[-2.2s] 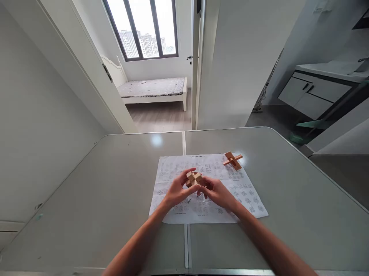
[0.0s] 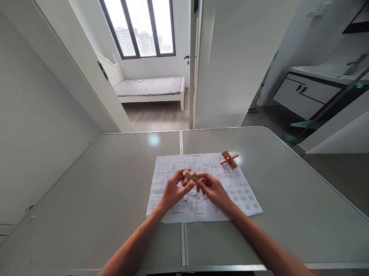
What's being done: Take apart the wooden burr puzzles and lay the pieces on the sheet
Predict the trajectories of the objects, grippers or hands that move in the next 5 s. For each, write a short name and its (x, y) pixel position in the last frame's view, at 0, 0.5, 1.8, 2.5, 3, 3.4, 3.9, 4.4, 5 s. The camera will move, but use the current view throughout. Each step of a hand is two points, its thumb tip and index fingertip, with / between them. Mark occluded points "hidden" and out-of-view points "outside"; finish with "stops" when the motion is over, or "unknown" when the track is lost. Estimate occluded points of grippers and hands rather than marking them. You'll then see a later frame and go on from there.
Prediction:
pale notched wooden block: (191, 178) (191, 178) (190, 181) (191, 182) (193, 184) (194, 184) (194, 190) stops
pale notched wooden block: (192, 176) (192, 175) (190, 178) (186, 177) (187, 178) (173, 169) (190, 175) (194, 179) (196, 183)
pale notched wooden block: (187, 176) (187, 176) (186, 178) (184, 178) (184, 178) (172, 173) (190, 174) (194, 178) (196, 175)
left hand: (194, 182)/(192, 172) (194, 183)/(190, 173) (193, 186)/(190, 178) (191, 182)/(194, 184) (189, 176)/(198, 175) (172, 164)/(180, 174) (191, 178)/(195, 181) (197, 186)/(196, 191) (195, 180)/(196, 184)
right hand: (196, 181)/(195, 180) (195, 181)/(193, 179) (195, 182)/(193, 181) (195, 181)/(191, 180) (189, 192)/(185, 176) (192, 192)/(192, 177) (195, 182)/(195, 183) (196, 184)/(200, 190) (202, 180)/(212, 200)

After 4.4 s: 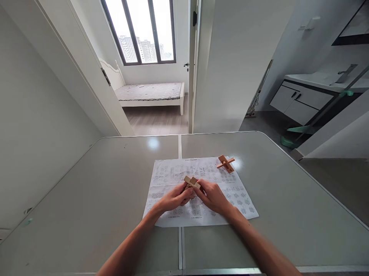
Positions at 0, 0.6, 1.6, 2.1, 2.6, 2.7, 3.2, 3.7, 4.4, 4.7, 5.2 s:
pale notched wooden block: (192, 194) (192, 194) (192, 194) (185, 188) (157, 174) (158, 176) (153, 172) stops
pale notched wooden block: (191, 182) (193, 186) (199, 185) (189, 184) (159, 168) (161, 170) (156, 168) stops
pale notched wooden block: (192, 182) (194, 178) (192, 185) (175, 174) (161, 164) (162, 166) (160, 164) stops
reddish wooden slat with side notch: (226, 163) (226, 163) (226, 163) (226, 163) (226, 163) (226, 163) (225, 164) (196, 184) (195, 187) (194, 184) (194, 183)
brown slotted wooden slat: (226, 163) (226, 163) (226, 163) (226, 163) (226, 163) (226, 163) (225, 164) (194, 185) (194, 189) (191, 185) (191, 186)
brown slotted wooden slat: (226, 163) (226, 163) (226, 163) (226, 163) (226, 163) (226, 163) (226, 164) (196, 183) (195, 188) (192, 186) (193, 185)
left hand: (194, 189)/(194, 194) (193, 183)/(193, 188) (197, 206)/(196, 176) (192, 190)/(193, 175) (179, 177)/(181, 171) (186, 185)/(189, 180) (175, 177)/(178, 170) (191, 197)/(199, 179) (194, 206)/(197, 178) (197, 203)/(194, 175) (199, 204)/(192, 175)
right hand: (194, 188)/(198, 194) (199, 184)/(209, 203) (197, 185)/(200, 189) (199, 181)/(198, 190) (210, 170)/(207, 178) (217, 166)/(212, 173) (224, 163)/(224, 168) (202, 191)/(208, 200) (201, 189)/(207, 200) (200, 184)/(206, 195) (200, 184)/(204, 195)

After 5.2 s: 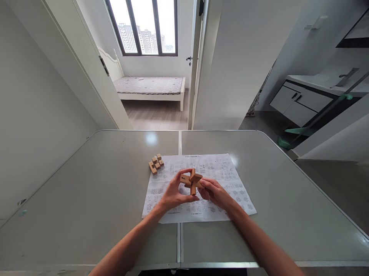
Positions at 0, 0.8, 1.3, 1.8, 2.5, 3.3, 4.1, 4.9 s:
reddish wooden slat with side notch: (195, 179) (195, 180) (195, 176) (190, 177) (177, 165) (166, 163) stops
brown slotted wooden slat: (191, 182) (191, 181) (193, 176) (194, 172) (202, 165) (196, 169) (193, 178) (192, 177)
brown slotted wooden slat: (193, 182) (193, 183) (195, 177) (197, 174) (203, 167) (199, 173) (196, 180) (197, 183)
left hand: (199, 200)/(192, 171) (198, 199)/(195, 172) (191, 184)/(192, 177) (188, 177)/(186, 179) (179, 168)/(176, 160) (188, 175)/(187, 168) (187, 176)/(191, 181) (187, 176)/(192, 182)
right hand: (200, 180)/(204, 191) (201, 180)/(203, 192) (200, 181)/(199, 190) (200, 180)/(199, 188) (206, 171)/(205, 179) (203, 177)/(205, 185) (203, 179)/(201, 183) (203, 182)/(197, 178)

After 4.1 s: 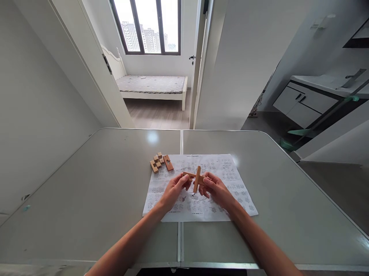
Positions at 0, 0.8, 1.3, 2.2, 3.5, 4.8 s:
brown slotted wooden slat: (194, 177) (193, 177) (195, 176) (191, 175) (188, 184) (164, 171)
brown slotted wooden slat: (197, 179) (198, 182) (204, 179) (209, 177) (195, 187) (169, 175)
left hand: (188, 175)/(192, 181) (189, 176)/(193, 181) (188, 174)/(193, 179) (184, 170)/(187, 177) (188, 180)/(184, 176) (190, 187)/(194, 184)
right hand: (204, 179)/(202, 182) (204, 182)/(198, 177) (206, 175)/(202, 176) (208, 174)/(205, 175) (197, 184)/(195, 180) (197, 185)/(193, 184)

